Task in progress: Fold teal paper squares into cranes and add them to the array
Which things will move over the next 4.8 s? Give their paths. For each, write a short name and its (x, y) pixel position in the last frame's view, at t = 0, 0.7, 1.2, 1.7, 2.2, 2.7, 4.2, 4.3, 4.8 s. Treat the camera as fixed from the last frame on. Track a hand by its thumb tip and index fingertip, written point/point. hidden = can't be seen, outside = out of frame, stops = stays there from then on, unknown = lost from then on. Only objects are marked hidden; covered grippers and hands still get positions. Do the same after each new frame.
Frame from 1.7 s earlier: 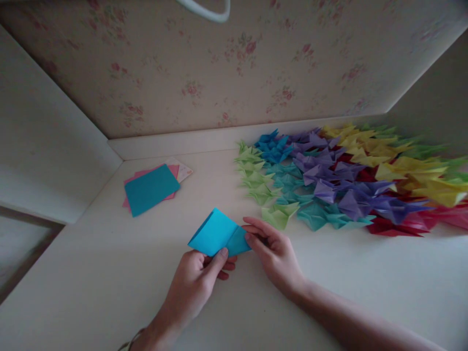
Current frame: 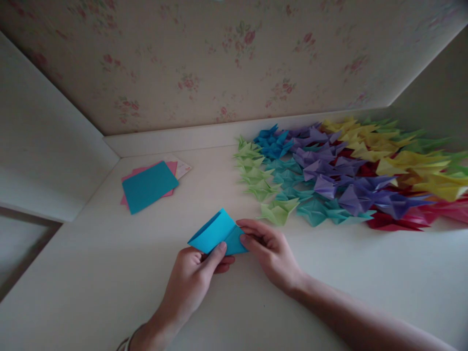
folded teal origami paper: (219, 235) (233, 248) (235, 250) (228, 244) (225, 238) (215, 227) (203, 212) (211, 226) (220, 230)
left hand: (228, 243)/(232, 253) (230, 250)/(236, 245) (229, 257)/(238, 240) (227, 249)/(233, 243) (226, 246)/(227, 256) (222, 238)/(223, 246) (203, 222)/(204, 239) (207, 225)/(208, 247) (203, 238)/(206, 213)
right hand: (240, 236)/(234, 226) (241, 232)/(239, 234) (246, 235)/(242, 234) (237, 238)/(237, 227) (229, 246)/(232, 234) (234, 237)/(235, 232) (233, 241)/(232, 231) (234, 238)/(235, 227) (232, 262)/(224, 241)

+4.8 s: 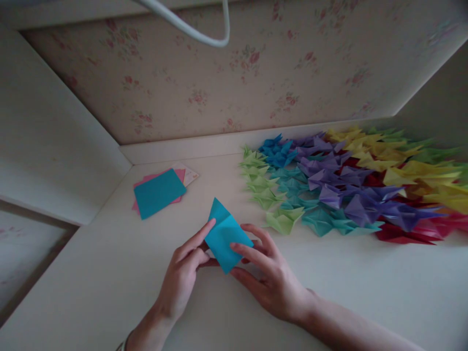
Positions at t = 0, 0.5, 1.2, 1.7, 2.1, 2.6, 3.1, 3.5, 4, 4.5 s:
folded teal origami paper: (227, 237) (226, 241) (230, 232) (231, 234) (231, 234) (234, 236) (237, 244) (234, 244) (236, 243) (217, 227)
left hand: (210, 245)/(213, 220) (213, 237)/(210, 221) (225, 248)/(227, 239) (223, 243)/(216, 224) (225, 246)/(225, 236) (232, 251)/(235, 249) (236, 256)/(238, 265) (235, 255)/(238, 266) (234, 254)/(237, 265) (209, 232)/(210, 236)
right hand: (238, 270)/(231, 248) (239, 270)/(230, 262) (248, 238)/(243, 247) (247, 239)/(248, 251) (246, 240)/(251, 244) (244, 240)/(244, 244) (245, 239)/(247, 255) (241, 246)/(241, 247) (236, 259)/(235, 253) (238, 245)/(240, 255)

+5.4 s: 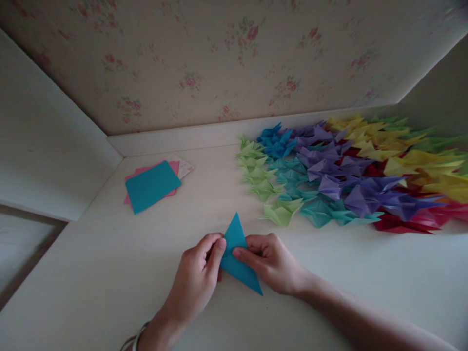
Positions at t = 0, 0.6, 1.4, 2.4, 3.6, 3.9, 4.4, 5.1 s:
folded teal origami paper: (238, 255) (241, 283) (238, 245) (226, 224) (232, 244) (236, 251) (235, 257) (229, 272)
left hand: (225, 241)/(229, 248) (234, 254)/(233, 271) (229, 245)/(231, 257) (215, 232)/(220, 248) (223, 241)/(218, 228) (238, 259)/(237, 238) (240, 261)/(237, 240) (236, 253)/(236, 239)
right hand: (234, 250)/(249, 266) (242, 230)/(251, 254) (237, 241)/(237, 252) (231, 258)/(234, 265) (237, 246)/(242, 262) (237, 251)/(237, 260) (236, 256)/(237, 262) (235, 259)/(237, 264)

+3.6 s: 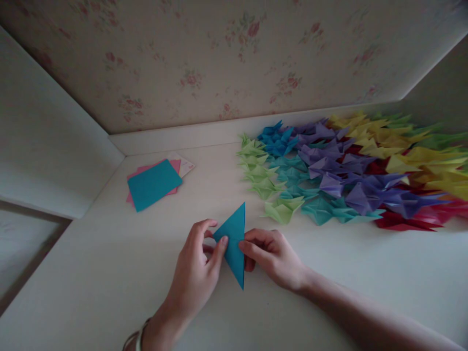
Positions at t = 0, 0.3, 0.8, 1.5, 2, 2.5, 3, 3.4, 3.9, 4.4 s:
folded teal origami paper: (233, 241) (237, 247) (236, 253) (230, 267) (232, 271) (237, 263) (238, 256) (242, 262) (242, 277) (248, 279)
left hand: (223, 238)/(219, 225) (239, 255)/(238, 234) (240, 256)/(238, 236) (237, 249)/(237, 236) (240, 254)/(243, 240) (232, 245)/(236, 234) (236, 250)/(237, 233) (234, 286)/(240, 242) (232, 295)/(233, 271) (233, 296)/(238, 265)
right hand: (238, 242)/(242, 258) (238, 247)/(238, 256) (236, 252)/(237, 258) (236, 255)/(237, 260) (239, 244)/(241, 252) (245, 235)/(240, 236) (241, 249)/(238, 226) (247, 254)/(240, 225) (238, 277)/(230, 269) (238, 270)/(232, 256)

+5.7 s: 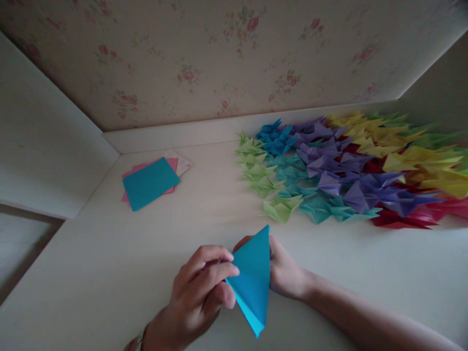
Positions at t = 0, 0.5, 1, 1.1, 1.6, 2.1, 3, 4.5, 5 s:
folded teal origami paper: (252, 278) (259, 266) (258, 260) (257, 259) (233, 242) (227, 251) (241, 255) (231, 275) (226, 271)
left hand: (232, 293)/(239, 277) (236, 272)/(246, 248) (239, 266)/(244, 247) (239, 264)/(243, 245) (214, 236)/(218, 234) (215, 231)/(218, 233) (230, 242)/(230, 255) (223, 240)/(222, 257) (218, 236)/(211, 258)
right hand: (236, 273)/(239, 279) (238, 259)/(243, 262) (237, 259)/(242, 224) (238, 256)/(246, 221) (248, 237)/(236, 235) (236, 246)/(235, 257) (243, 228)/(242, 240) (232, 247)/(243, 271) (235, 244)/(241, 269)

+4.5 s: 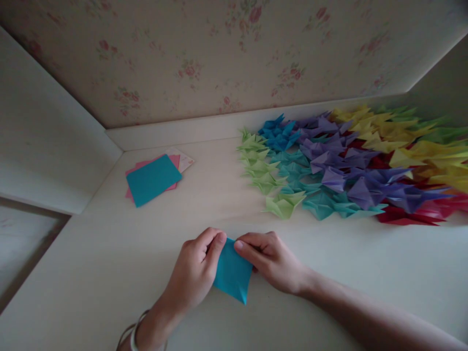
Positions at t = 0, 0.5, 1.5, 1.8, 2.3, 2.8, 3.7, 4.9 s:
folded teal origami paper: (233, 269) (229, 266) (229, 235) (232, 236) (233, 242) (235, 242) (229, 243) (241, 238)
left hand: (226, 235)/(225, 252) (221, 232)/(214, 253) (220, 243)/(222, 216) (232, 257)/(228, 220) (225, 250)/(229, 227) (230, 257)/(240, 241) (235, 251)/(239, 248) (236, 249)/(246, 254)
right hand: (234, 242)/(245, 266) (238, 239)/(244, 263) (256, 233)/(242, 213) (252, 238)/(243, 210) (250, 256)/(240, 221) (245, 252)/(239, 240) (243, 250)/(238, 249) (246, 229)/(241, 242)

